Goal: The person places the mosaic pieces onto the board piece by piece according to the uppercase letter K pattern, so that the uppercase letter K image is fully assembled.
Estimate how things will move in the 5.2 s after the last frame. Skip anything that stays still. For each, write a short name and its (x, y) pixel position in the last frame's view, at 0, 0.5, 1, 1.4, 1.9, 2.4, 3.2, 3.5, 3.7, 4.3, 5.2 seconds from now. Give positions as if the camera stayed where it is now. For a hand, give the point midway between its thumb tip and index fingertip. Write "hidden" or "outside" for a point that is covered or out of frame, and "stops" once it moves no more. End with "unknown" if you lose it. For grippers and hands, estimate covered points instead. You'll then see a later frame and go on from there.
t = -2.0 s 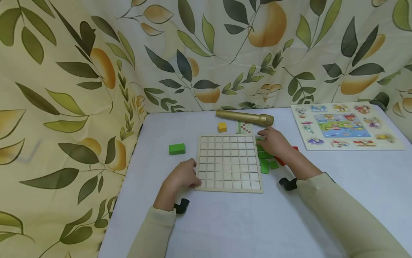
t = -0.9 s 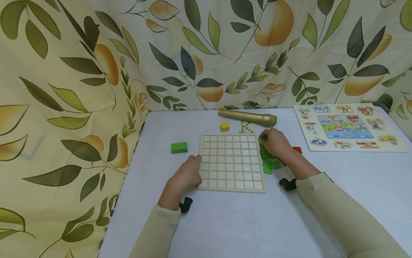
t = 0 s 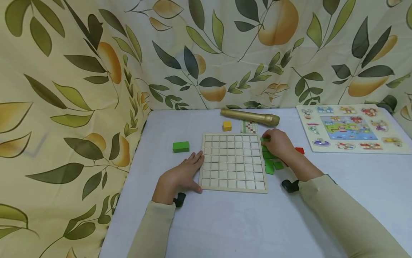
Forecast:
green square mosaic tile: (265, 140) (253, 139) (234, 135) (219, 136) (213, 138) (214, 139) stops
green square mosaic tile: (265, 149) (265, 149) (265, 149) (265, 149) (265, 149) (265, 149) (265, 149) (265, 149) (265, 149) (267, 151) (255, 140)
right hand: (269, 141) (261, 136) (241, 133) (225, 135) (220, 136) (221, 136) (231, 132) (255, 135) (268, 145) (272, 152) (263, 139)

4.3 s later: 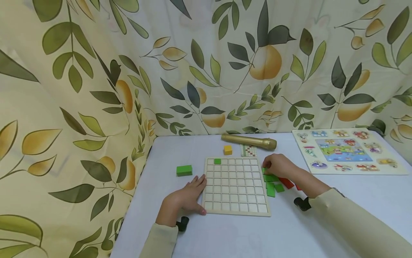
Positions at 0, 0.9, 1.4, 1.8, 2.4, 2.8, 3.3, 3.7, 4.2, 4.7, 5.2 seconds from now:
green square mosaic tile: (266, 171) (254, 161) (239, 158) (227, 160) (218, 166) stops
right hand: (270, 171) (261, 159) (245, 156) (234, 158) (225, 164) (224, 167) (224, 168) (224, 166) (253, 165) (273, 176) (273, 179)

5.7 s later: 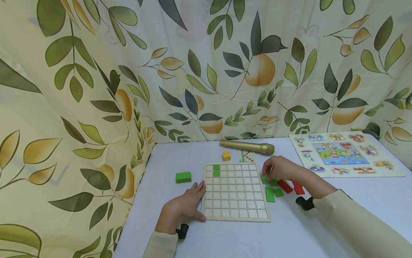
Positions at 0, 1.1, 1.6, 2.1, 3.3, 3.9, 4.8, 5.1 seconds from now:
green square mosaic tile: (265, 179) (237, 164) (227, 166) (219, 171) (216, 180) stops
right hand: (272, 177) (243, 163) (233, 165) (226, 170) (222, 178) (223, 178) (251, 171) (258, 171)

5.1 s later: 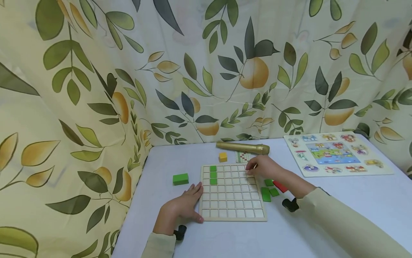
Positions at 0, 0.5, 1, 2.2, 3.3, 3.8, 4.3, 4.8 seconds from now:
green square mosaic tile: (268, 183) (268, 183) (268, 182) (243, 174) (219, 180) (214, 187) stops
right hand: (254, 171) (268, 175) (272, 181) (249, 170) (225, 178) (220, 184) stops

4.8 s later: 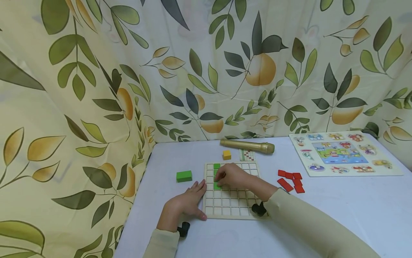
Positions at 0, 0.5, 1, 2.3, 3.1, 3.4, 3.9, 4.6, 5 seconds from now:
green square mosaic tile: (269, 190) (269, 190) (269, 190) (269, 190) (268, 186) (261, 183) (249, 180) (234, 181) (228, 185)
right hand: (224, 182) (237, 175) (258, 172) (275, 189) (274, 183) (267, 179) (256, 178) (241, 179) (234, 182)

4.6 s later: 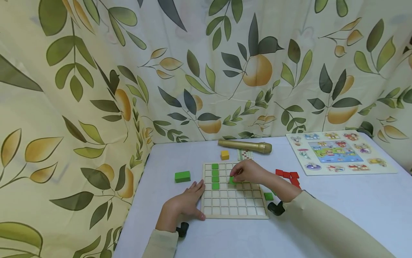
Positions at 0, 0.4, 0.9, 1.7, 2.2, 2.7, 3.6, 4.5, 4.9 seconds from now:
green square mosaic tile: (232, 181) (226, 184) (219, 189) (215, 193) stops
right hand: (239, 178) (232, 182) (226, 186) (222, 191) (222, 192) (222, 189) (249, 177) (269, 180) (276, 184)

